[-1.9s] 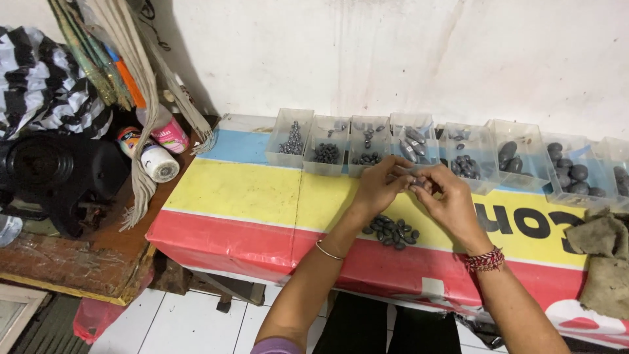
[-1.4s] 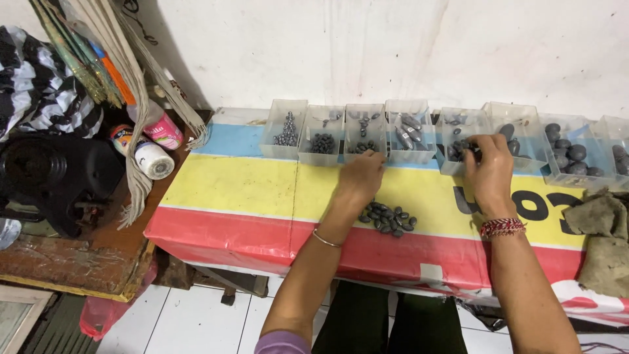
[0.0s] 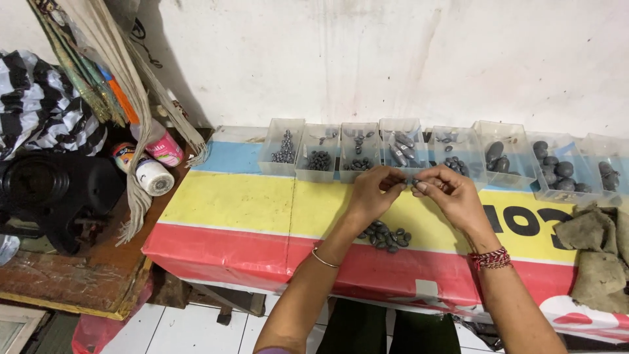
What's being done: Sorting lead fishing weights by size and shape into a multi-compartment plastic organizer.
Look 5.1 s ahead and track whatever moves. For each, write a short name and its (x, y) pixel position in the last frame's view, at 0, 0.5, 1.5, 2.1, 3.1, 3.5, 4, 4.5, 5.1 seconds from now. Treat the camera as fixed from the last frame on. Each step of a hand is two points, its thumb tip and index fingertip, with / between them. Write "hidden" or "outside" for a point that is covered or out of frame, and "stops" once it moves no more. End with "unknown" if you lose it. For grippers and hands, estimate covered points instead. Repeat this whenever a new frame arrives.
small oval lead weight: (408, 181) (410, 182) (403, 189) (462, 171) hidden hidden hidden hidden hidden
small oval lead weight: (416, 182) (417, 183) (409, 188) (468, 172) hidden hidden hidden hidden hidden
small oval lead weight: hidden hidden hidden hidden (384, 202) (390, 201) (403, 184) stops
small oval lead weight: hidden hidden hidden hidden (390, 202) (397, 200) (410, 185) stops
left hand: (403, 185)/(404, 175) (406, 183)/(405, 175) (401, 187)/(401, 169) (381, 203)/(377, 200) (382, 207)/(383, 199) (389, 205)/(387, 201) (400, 188)/(403, 176) (400, 183)/(406, 174) (395, 174)/(404, 170)
right hand: (418, 186)/(415, 173) (420, 186)/(419, 173) (404, 195)/(401, 176) (459, 173)/(459, 164) (393, 208)/(389, 199) (398, 206)/(396, 195) (413, 187)/(412, 175) (419, 187)/(420, 175) (417, 189)/(420, 175)

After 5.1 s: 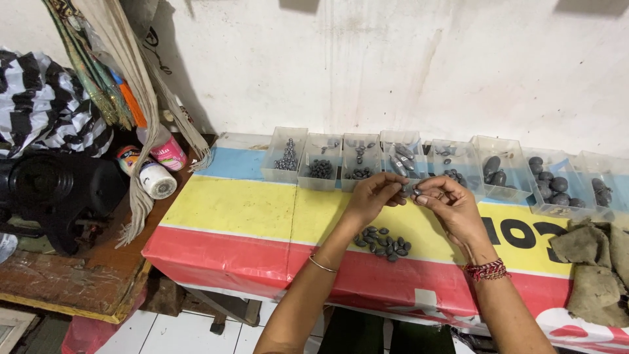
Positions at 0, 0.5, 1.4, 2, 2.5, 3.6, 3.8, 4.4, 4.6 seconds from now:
small oval lead weight: (405, 192) (405, 192) (408, 189) (389, 194) hidden (402, 193) stops
small oval lead weight: (416, 193) (414, 194) (416, 189) (445, 183) hidden hidden hidden hidden hidden
left hand: (397, 184)/(406, 180) (399, 185)/(406, 184) (409, 193)/(406, 183) (388, 182)/(393, 173) (391, 197)/(395, 194) (401, 195)/(404, 186) (402, 195)/(406, 188) (405, 194)/(403, 187) (402, 191)/(403, 187)
right hand: (418, 199)/(422, 185) (416, 198)/(418, 184) (419, 193)/(420, 181) (443, 186)/(438, 179) (443, 184)/(442, 180) (411, 204)/(411, 189) stops

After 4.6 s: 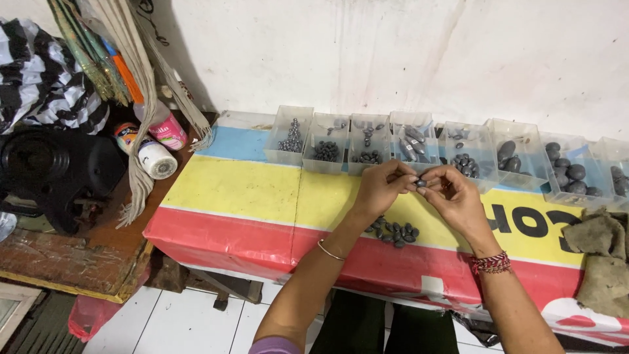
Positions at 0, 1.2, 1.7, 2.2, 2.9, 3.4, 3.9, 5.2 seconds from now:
small oval lead weight: hidden hidden (400, 190) (414, 180) (411, 186) (485, 166) hidden hidden
small oval lead weight: hidden hidden (405, 194) (421, 183) (417, 187) (491, 167) hidden hidden
left hand: (413, 176)/(414, 171) (374, 214)/(376, 210) (397, 188)/(397, 186) (412, 180)/(413, 174) (407, 184)/(406, 171) (397, 215)/(395, 205) (385, 214)/(387, 210) (406, 184)/(412, 164)
right hand: (419, 190)/(423, 174) (388, 217)/(380, 206) (405, 200)/(402, 184) (421, 188)/(428, 178) (411, 193)/(412, 176) (484, 167)/(487, 161) (393, 227)/(389, 215) (419, 186)/(419, 172)

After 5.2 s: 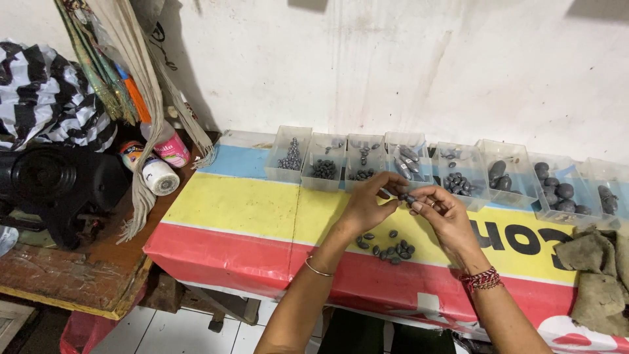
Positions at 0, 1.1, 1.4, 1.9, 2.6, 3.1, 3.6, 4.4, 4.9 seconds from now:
small oval lead weight: (403, 196) (407, 198) (411, 196) (475, 180) hidden hidden hidden hidden hidden
small oval lead weight: (411, 200) (415, 197) (415, 196) (479, 182) hidden hidden hidden hidden hidden
small oval lead weight: hidden hidden hidden hidden (395, 215) (403, 207) (407, 205) (409, 222) (441, 205)
small oval lead weight: hidden hidden hidden hidden (406, 247) (413, 216) (415, 208) (413, 222) (447, 205)
left hand: (400, 202)/(405, 183) (409, 204)/(410, 189) (409, 199)/(412, 186) (401, 230)/(401, 221) (395, 218)/(393, 212) (403, 209)/(403, 201) (406, 205)/(408, 197) (398, 217)/(402, 207) (404, 240)/(405, 236)
right hand: (413, 204)/(412, 190) (415, 202)/(418, 189) (414, 201)/(418, 188) (478, 184)/(480, 179) (404, 247)/(404, 242) (412, 220)/(408, 210) (417, 214)/(419, 203) (409, 228)/(406, 220) (419, 255)/(416, 247)

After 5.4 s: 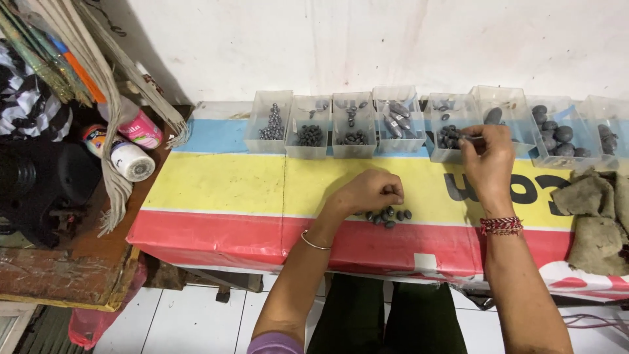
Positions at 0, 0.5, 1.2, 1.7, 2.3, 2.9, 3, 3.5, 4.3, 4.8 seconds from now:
small oval lead weight: hidden hidden (404, 171) (404, 163) (404, 164) (450, 141) (459, 136) hidden hidden hidden
small oval lead weight: hidden hidden (411, 172) (412, 165) (408, 165) (455, 143) (465, 138) hidden hidden hidden
small oval lead weight: hidden hidden hidden hidden hidden hidden hidden (391, 209) (399, 170) (402, 169)
left hand: (404, 200)/(404, 200) (400, 219)/(397, 207) (399, 167)/(400, 158) (405, 168)/(405, 153) (398, 166)/(402, 152) (407, 186)/(408, 174) (403, 200)/(405, 191) (387, 217)/(391, 206) (402, 180)/(399, 166) (402, 177)/(403, 162)
right hand: (463, 137)/(467, 131) (409, 219)/(409, 208) (415, 168)/(413, 158) (413, 173)/(414, 157) (405, 171)/(408, 160) (445, 150)/(451, 142) (461, 142)/(467, 135) (410, 206)/(400, 199) (410, 178)/(410, 161) (410, 178)/(411, 164)

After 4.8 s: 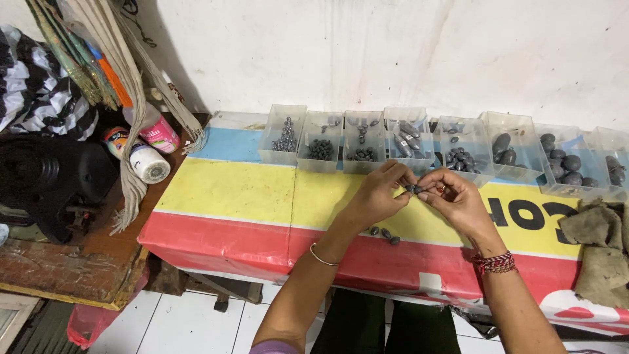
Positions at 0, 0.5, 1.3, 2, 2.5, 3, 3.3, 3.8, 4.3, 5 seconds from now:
small oval lead weight: (410, 188) (415, 186) (410, 189) (379, 178) hidden hidden hidden (395, 165) (400, 168) (402, 168)
small oval lead weight: (418, 190) (423, 187) (418, 191) (456, 167) hidden hidden hidden hidden hidden hidden
left hand: (410, 196)/(412, 182) (412, 187)/(416, 177) (406, 182)/(407, 183) (364, 151)/(370, 146) (378, 179)/(378, 170) (380, 174)/(379, 170) (372, 166)/(371, 161) (387, 169)/(392, 156) (393, 168)/(396, 157) (397, 169)/(401, 161)
right hand: (418, 198)/(419, 184) (423, 194)/(425, 179) (413, 198)/(414, 179) (449, 174)/(456, 165) (460, 164)/(468, 164) (375, 229)/(367, 220) (368, 222)/(354, 217) (400, 182)/(399, 169) (405, 179)/(408, 166) (408, 177)/(411, 163)

